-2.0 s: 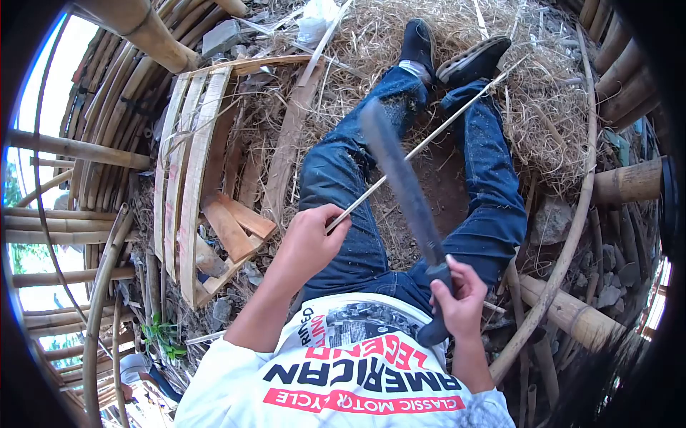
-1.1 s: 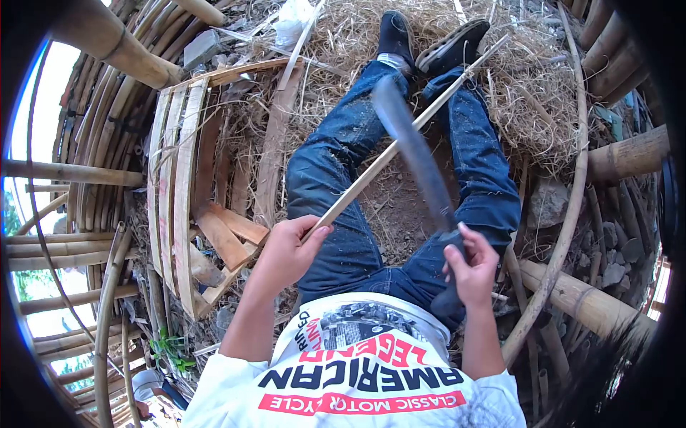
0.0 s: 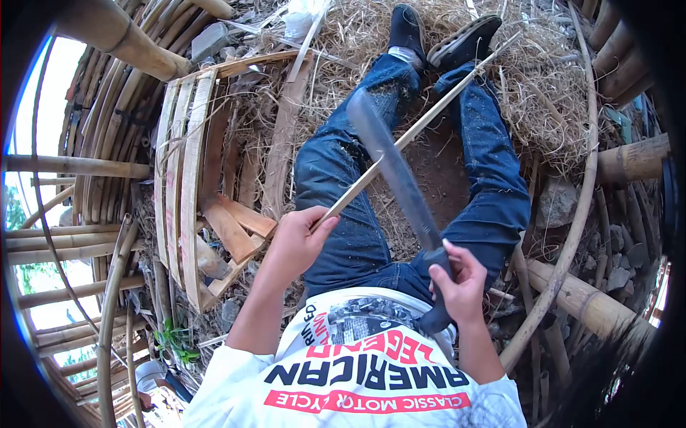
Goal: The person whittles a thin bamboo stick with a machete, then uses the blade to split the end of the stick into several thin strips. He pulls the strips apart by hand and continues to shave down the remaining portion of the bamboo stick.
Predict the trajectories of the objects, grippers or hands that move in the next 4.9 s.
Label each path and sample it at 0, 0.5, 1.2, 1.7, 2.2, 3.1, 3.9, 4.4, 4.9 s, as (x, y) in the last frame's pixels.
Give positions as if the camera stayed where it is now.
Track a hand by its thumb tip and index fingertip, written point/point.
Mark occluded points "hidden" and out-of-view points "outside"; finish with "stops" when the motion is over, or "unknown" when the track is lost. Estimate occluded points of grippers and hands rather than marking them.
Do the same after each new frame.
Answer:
black-handled machete: (409, 200) (420, 193) (420, 190) (394, 202) (396, 200) (406, 200) (448, 192) (470, 194) (480, 213)
thin bamboo stick: (409, 136) (404, 139) (399, 139) (398, 139) (395, 141) (399, 137) (431, 152) (458, 211) (446, 253)
left hand: (334, 218)/(332, 218) (336, 213)/(333, 215) (333, 213)/(331, 210) (332, 211)/(331, 211) (330, 213)/(327, 213) (335, 204)/(325, 205) (358, 245)/(344, 245) (374, 314)/(358, 312) (376, 326)/(362, 317)
right hand: (431, 266)/(442, 239) (436, 262)/(445, 237) (441, 263)/(450, 238) (427, 278)/(437, 249) (425, 277)/(436, 249) (436, 278)/(448, 248) (430, 262)/(444, 248) (419, 243)/(438, 235) (428, 260)/(447, 251)

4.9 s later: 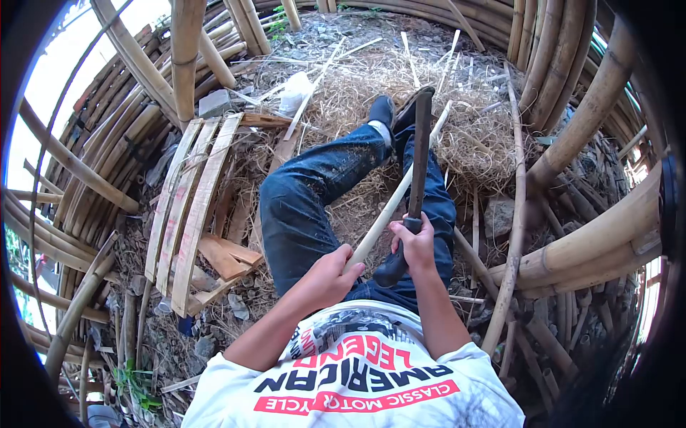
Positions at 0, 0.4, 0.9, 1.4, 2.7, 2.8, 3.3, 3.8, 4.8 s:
black-handled machete: (418, 180) (404, 173) (396, 164) (405, 140) (402, 149) (406, 148) (388, 156) (375, 161) (380, 164)
thin bamboo stick: (400, 192) (402, 172) (374, 143) (371, 138) (383, 140) (384, 139) (380, 139) (379, 139) (387, 134)
left hand: (363, 263)/(351, 264) (362, 249)/(350, 249) (321, 207)/(314, 204) (313, 203)/(298, 199) (306, 192)/(300, 195) (307, 191)/(301, 195) (308, 187)/(301, 190) (307, 186)/(300, 190) (317, 181)/(305, 183)
right hand: (392, 219)/(405, 215) (385, 206)/(397, 208) (407, 204)/(418, 185) (414, 162)/(423, 158) (403, 175)/(405, 174) (403, 177)/(405, 175) (394, 184)/(394, 181) (391, 194)/(389, 189) (387, 201)/(388, 194)

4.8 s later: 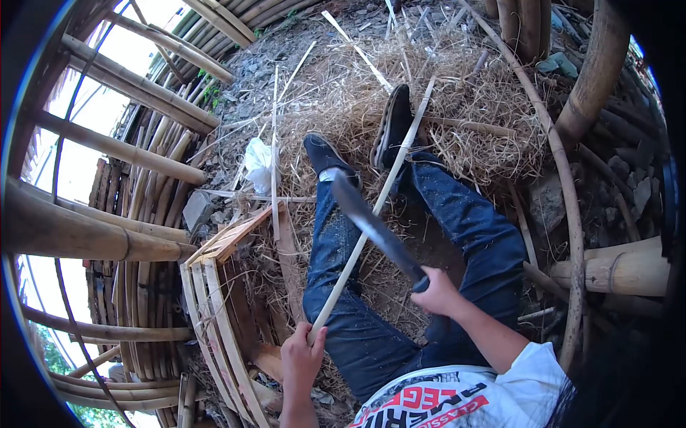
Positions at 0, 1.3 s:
black-handled machete: (388, 244) (418, 214)
thin bamboo stick: (377, 208) (374, 221)
left hand: (323, 325)/(313, 329) (317, 343)/(310, 336)
right hand: (413, 293)/(412, 275) (432, 260)/(436, 250)

